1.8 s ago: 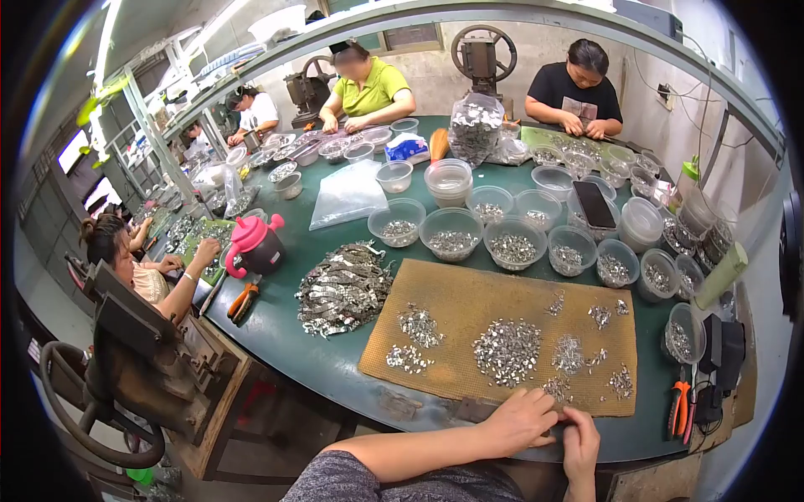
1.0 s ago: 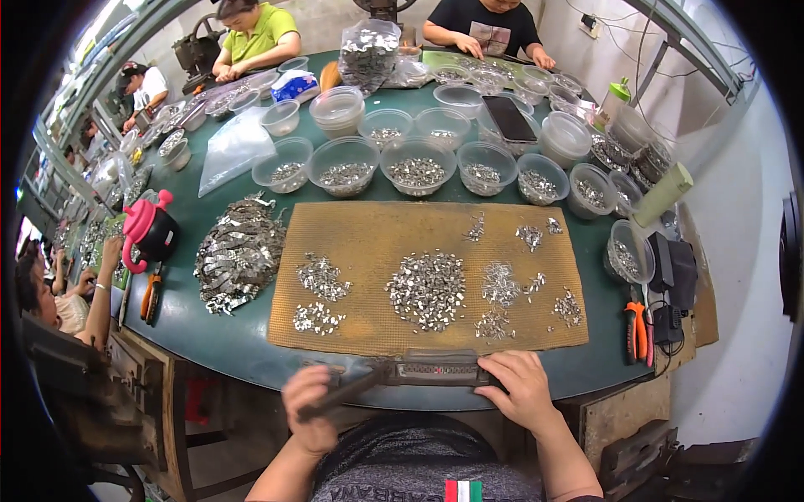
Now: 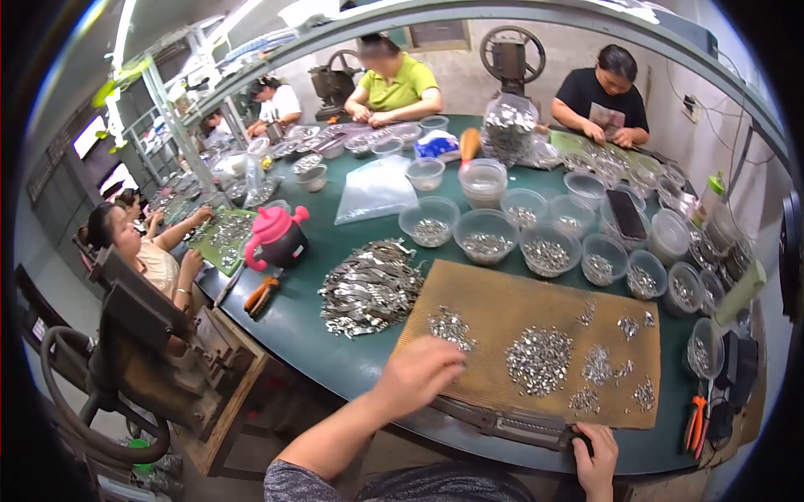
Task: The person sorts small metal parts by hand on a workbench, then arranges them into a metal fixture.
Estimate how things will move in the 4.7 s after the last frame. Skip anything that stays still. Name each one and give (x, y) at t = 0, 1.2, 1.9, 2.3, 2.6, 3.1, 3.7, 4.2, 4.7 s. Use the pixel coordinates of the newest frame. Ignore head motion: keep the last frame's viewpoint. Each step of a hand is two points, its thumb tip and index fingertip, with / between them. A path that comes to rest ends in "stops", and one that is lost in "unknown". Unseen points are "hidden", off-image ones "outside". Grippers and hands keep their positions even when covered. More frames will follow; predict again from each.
left hand: (457, 370)/(458, 357) (502, 429)/(514, 414) (502, 427)/(512, 416) unknown
right hand: (575, 442)/(578, 429) (607, 394)/(612, 378) (622, 386)/(624, 381) (614, 391)/(618, 389) (611, 396)/(615, 394) (557, 438)/(559, 431) (632, 417)/(635, 412) (633, 411)/(637, 404) (631, 407)/(635, 405)

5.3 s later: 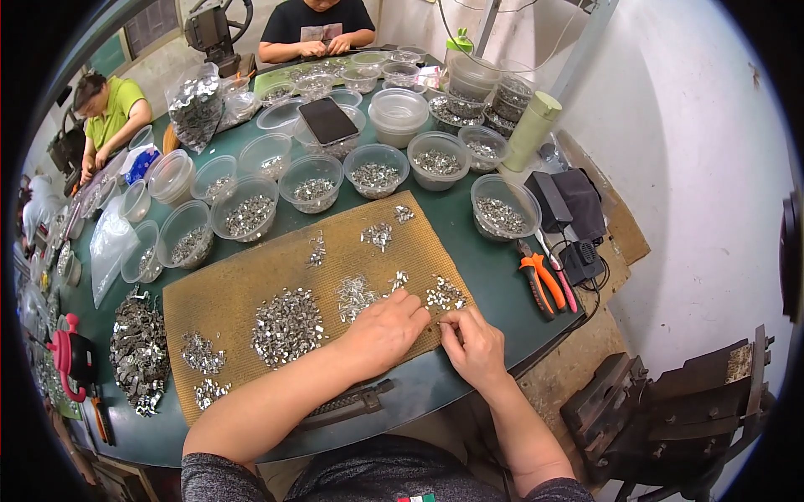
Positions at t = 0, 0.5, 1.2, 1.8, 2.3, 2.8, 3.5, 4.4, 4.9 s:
left hand: (410, 334)/(416, 323) (337, 401)/(332, 394) (345, 410)/(342, 400) (322, 417)/(318, 402) (239, 417)/(230, 408) (254, 426)/(237, 404) (219, 428)/(209, 416) (218, 395)/(215, 392) (270, 413)/(260, 409)
right hand: (443, 324)/(448, 321) (376, 400)/(373, 392) (426, 342)/(424, 336) (432, 332)/(433, 330) (351, 411)/(343, 405) (338, 412)/(335, 403) (234, 391)/(227, 385) (286, 391)/(282, 386) (340, 411)/(330, 405)

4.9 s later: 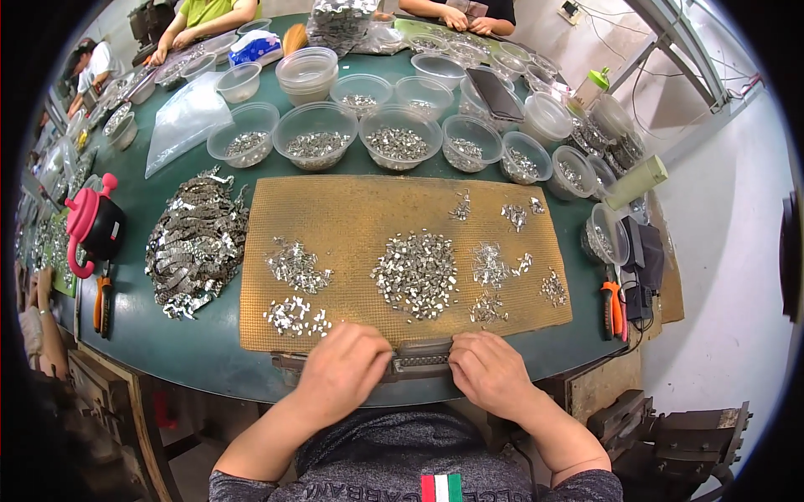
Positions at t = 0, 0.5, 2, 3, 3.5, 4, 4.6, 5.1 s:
left hand: (384, 353)/(381, 346) (436, 371)/(442, 362) (333, 335)/(331, 330) (427, 373)/(431, 363) (337, 356)/(337, 345) (298, 343)/(297, 334) (297, 347)/(305, 338) (306, 341)/(304, 335)
right hand: (455, 365)/(455, 356) (457, 362)/(458, 353) (397, 335)/(400, 329) (450, 370)/(449, 360) (443, 372)/(441, 363) (349, 344)/(342, 335) (342, 333)/(346, 325) (437, 367)/(439, 359)

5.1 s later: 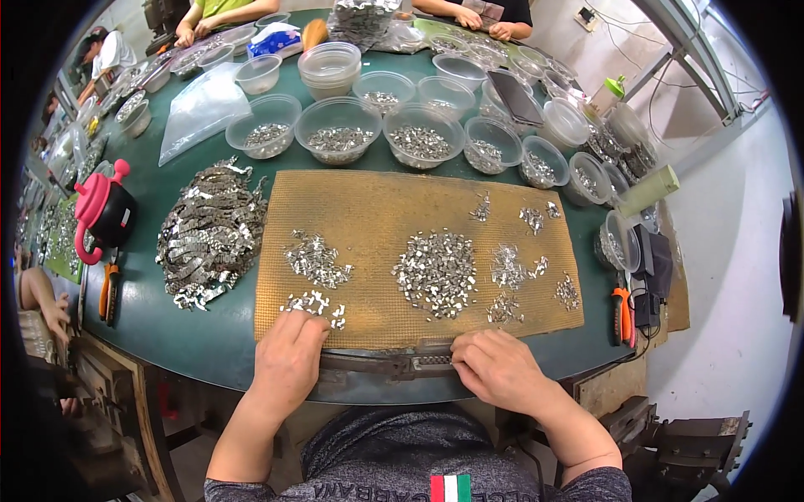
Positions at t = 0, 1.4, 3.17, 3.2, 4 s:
left hand: (327, 335)/(326, 330) (324, 338)/(325, 328) (331, 329)/(327, 326) (335, 331)/(331, 328) (423, 370)/(429, 360)
right hand: (457, 365)/(460, 357) (388, 336)/(384, 328) (430, 345)/(435, 339) (436, 351)/(439, 344) (444, 366)/(447, 356)

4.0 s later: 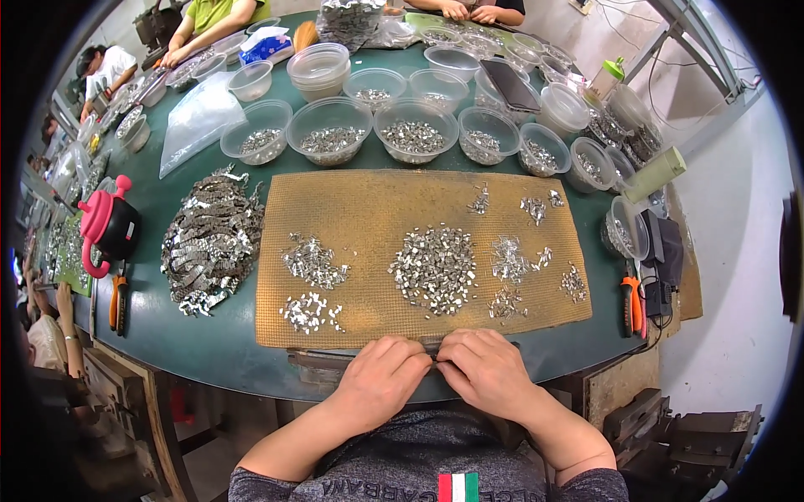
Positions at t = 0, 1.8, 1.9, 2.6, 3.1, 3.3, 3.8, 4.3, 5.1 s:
left hand: (421, 369)/(425, 360) (322, 338)/(324, 326) (322, 338)/(324, 325) (369, 352)/(375, 339) (425, 369)/(427, 350) (426, 369)/(429, 346) (439, 366)/(444, 328) (437, 347)/(445, 325) (458, 330)/(462, 321)
right hand: (442, 365)/(444, 355) (347, 335)/(349, 328) (348, 335)/(351, 329) (430, 367)/(424, 356) (457, 335)/(453, 314) (452, 317)/(440, 296) (467, 344)/(457, 327) (485, 305)/(485, 294) (493, 347)/(497, 339)

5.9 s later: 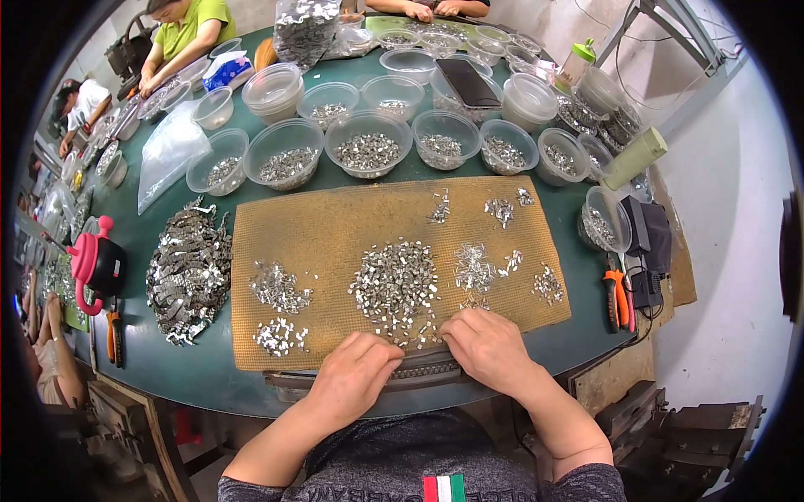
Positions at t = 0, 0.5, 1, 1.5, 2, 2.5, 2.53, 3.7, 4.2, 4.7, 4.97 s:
left hand: (398, 364)/(397, 355) (397, 370)/(395, 359) (435, 376)/(437, 367) (405, 355)/(410, 346) (410, 350)/(414, 341) (412, 345)/(410, 339) (411, 345)/(409, 339) (398, 373)/(398, 364) (412, 376)/(411, 369) (420, 377)/(424, 368) (402, 359)/(405, 348)
right hand: (447, 338)/(448, 332) (449, 371)/(449, 364) (443, 344)/(445, 336) (448, 373)/(449, 364) (443, 353)/(447, 344) (439, 346)/(447, 341) (440, 348)/(448, 342) (437, 375)/(434, 368) (442, 349)/(441, 339) (433, 339)/(437, 331) (435, 343)/(439, 335)

